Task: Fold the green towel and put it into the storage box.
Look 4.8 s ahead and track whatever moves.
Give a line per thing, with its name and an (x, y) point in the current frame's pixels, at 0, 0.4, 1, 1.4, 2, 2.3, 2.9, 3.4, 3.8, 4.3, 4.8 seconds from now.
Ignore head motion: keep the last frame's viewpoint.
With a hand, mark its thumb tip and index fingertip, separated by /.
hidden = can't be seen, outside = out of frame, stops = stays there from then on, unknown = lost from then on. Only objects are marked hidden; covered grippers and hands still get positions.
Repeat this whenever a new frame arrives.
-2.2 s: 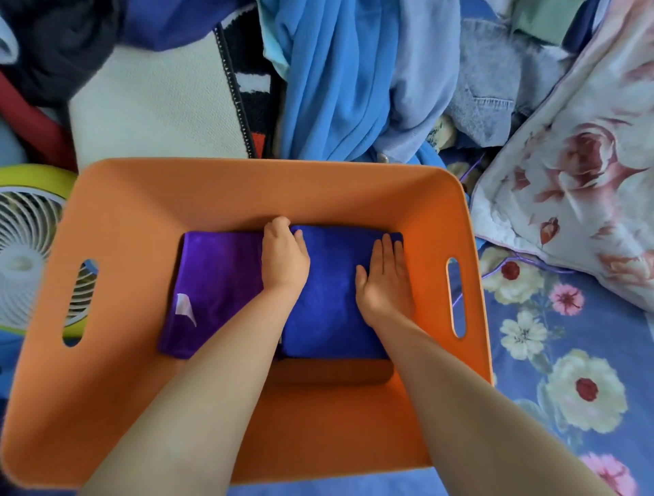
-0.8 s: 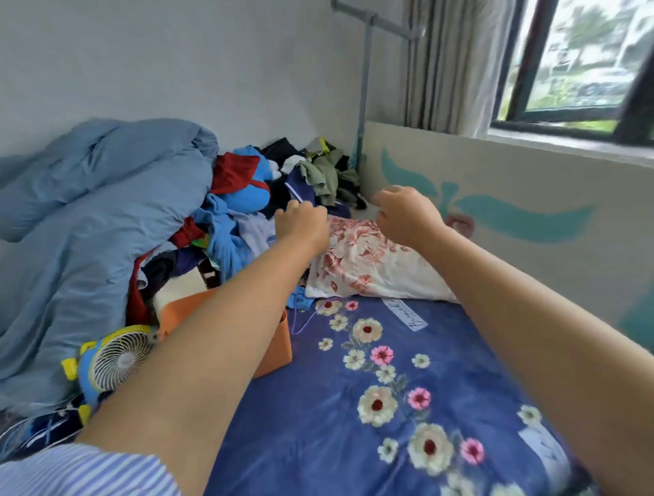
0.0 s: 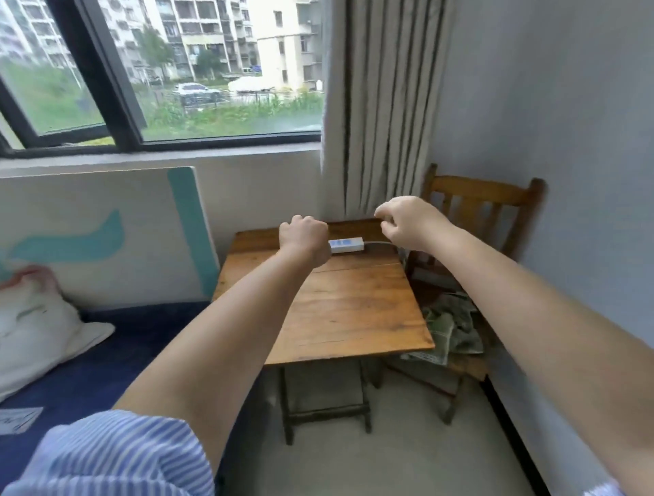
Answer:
green towel: (448, 327) (448, 327) (448, 327) (448, 327) (457, 315) (468, 271) (384, 203) (311, 283) (311, 309) (310, 311) (307, 294)
left hand: (313, 241)/(316, 237) (438, 220)/(434, 219) (447, 259)/(443, 263) (439, 297)/(436, 302) (440, 294)/(438, 300) (438, 241)/(440, 249) (338, 167)/(340, 175) (268, 263)/(270, 271) (271, 316)/(268, 327) (258, 321)/(260, 330) (237, 271)/(235, 279)
right hand: (385, 218)/(374, 213) (509, 219)/(497, 212) (508, 268)/(505, 269) (486, 315)/(489, 317) (483, 313)/(482, 318) (481, 255)/(480, 259) (407, 165)/(405, 166) (339, 269)/(337, 270) (341, 322)/(337, 327) (352, 307)/(350, 311) (346, 253)/(345, 255)

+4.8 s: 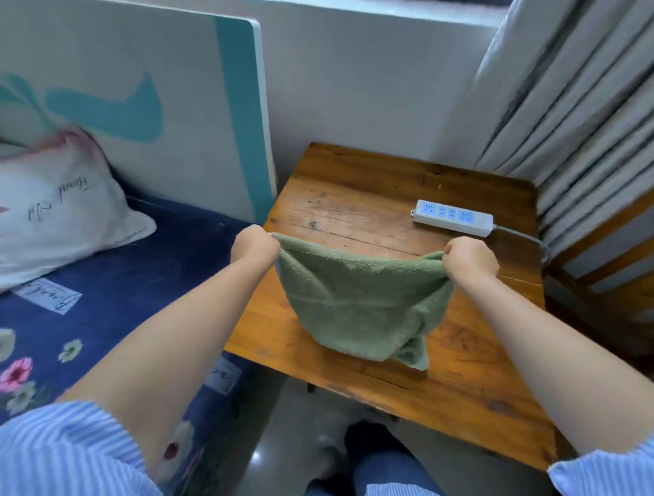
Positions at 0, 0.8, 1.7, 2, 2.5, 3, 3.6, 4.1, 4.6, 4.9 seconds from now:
green towel: (363, 302) (360, 41) (342, 284) (336, 300) (339, 300) (342, 288) (343, 286) (343, 276) (337, 270) (328, 189)
left hand: (262, 237)/(259, 244) outside (242, 313)/(251, 312) (236, 336)/(240, 340) (286, 243)/(291, 246) (298, 221)/(300, 229) (303, 215)/(299, 218) (302, 209)/(297, 217) (284, 195)/(287, 195) (276, 100)/(278, 107)
right hand: (452, 256)/(448, 256) outside (421, 371)/(422, 357) (413, 384)/(414, 379) (404, 255)/(404, 249) (401, 244)/(396, 248) (407, 224)/(408, 227) (403, 230)/(403, 231) (416, 217)/(413, 211) (447, 156)/(442, 154)

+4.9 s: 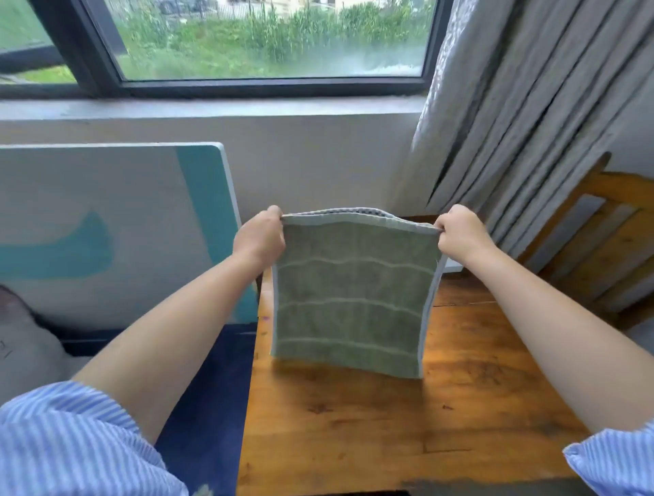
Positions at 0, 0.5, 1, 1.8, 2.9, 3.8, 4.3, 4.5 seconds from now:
green towel: (354, 291) (347, 216) (364, 239) (346, 257) (342, 344) (344, 385) stops
left hand: (273, 219)/(273, 223) (235, 135)/(215, 134) (235, 121)/(220, 123) (235, 183)/(233, 177) (266, 421)/(267, 422) (299, 316)/(300, 316) (303, 304)/(300, 287) (291, 297)/(288, 283)
right hand: (447, 233)/(436, 230) (517, 150)/(480, 148) (512, 138)/(482, 127) (453, 167)/(441, 165) (471, 452)/(447, 435) (352, 318)/(344, 302) (347, 295)/(347, 280) (374, 289)/(375, 276)

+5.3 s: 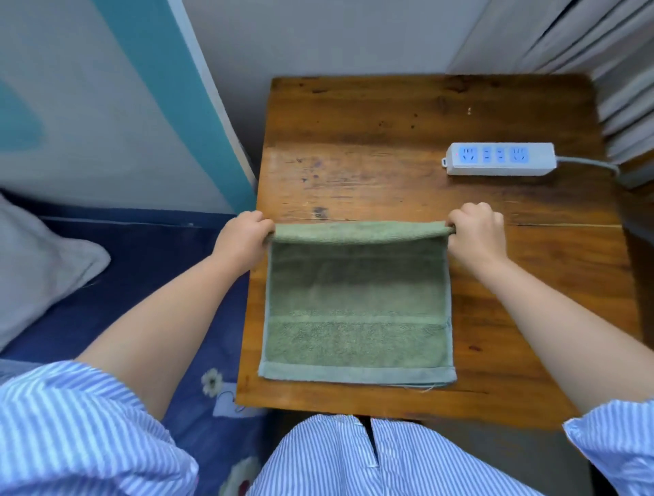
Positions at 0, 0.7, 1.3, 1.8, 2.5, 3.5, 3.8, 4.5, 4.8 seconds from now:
green towel: (359, 302) (357, 325) (359, 329) (358, 334) (351, 342) (351, 342) (358, 343) (405, 347) (402, 346)
left hand: (263, 234)/(269, 227) (248, 348)/(256, 342) (264, 381)/(269, 374) (262, 396)/(270, 379) (308, 321)/(299, 290) (367, 372)/(353, 332) (365, 346)/(356, 317) (446, 270)/(464, 256) (401, 260)/(413, 257)
right hand: (465, 230)/(455, 226) (474, 381)/(462, 372) (468, 430)/(449, 412) (461, 428)/(452, 419) (351, 323)/(352, 292) (436, 378)/(466, 360) (443, 379)/(456, 368) (499, 335)/(503, 322) (482, 339)/(481, 320)

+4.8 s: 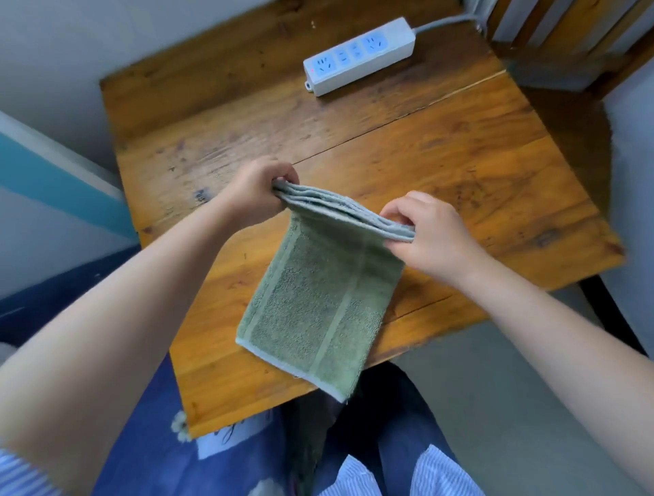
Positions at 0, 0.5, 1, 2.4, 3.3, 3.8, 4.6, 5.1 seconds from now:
green towel: (325, 286) (310, 315) (310, 327) (291, 322) (303, 367) outside hidden hidden
left hand: (279, 196)/(292, 187) (208, 328)/(227, 322) (217, 360)/(230, 344) (371, 398)/(342, 371) (353, 487)/(330, 451) outside unknown
right hand: (388, 235)/(380, 215) (350, 398)/(333, 378) (349, 408)/(326, 394) (402, 332)/(364, 326) (375, 345)/(343, 350) outside unknown

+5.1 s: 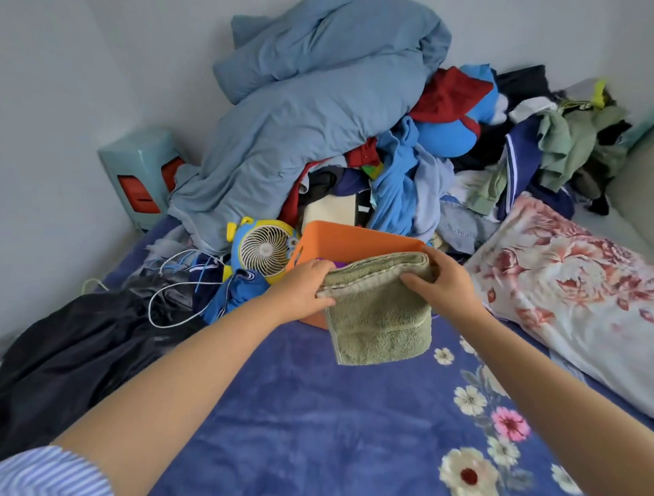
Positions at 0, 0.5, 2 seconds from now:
green towel: (378, 309) (343, 209) (332, 284)
left hand: (337, 298)/(336, 268) (324, 194)/(323, 182) (328, 271)/(324, 257)
right hand: (398, 273)/(405, 255) (372, 194)/(377, 195) (339, 280)/(348, 267)

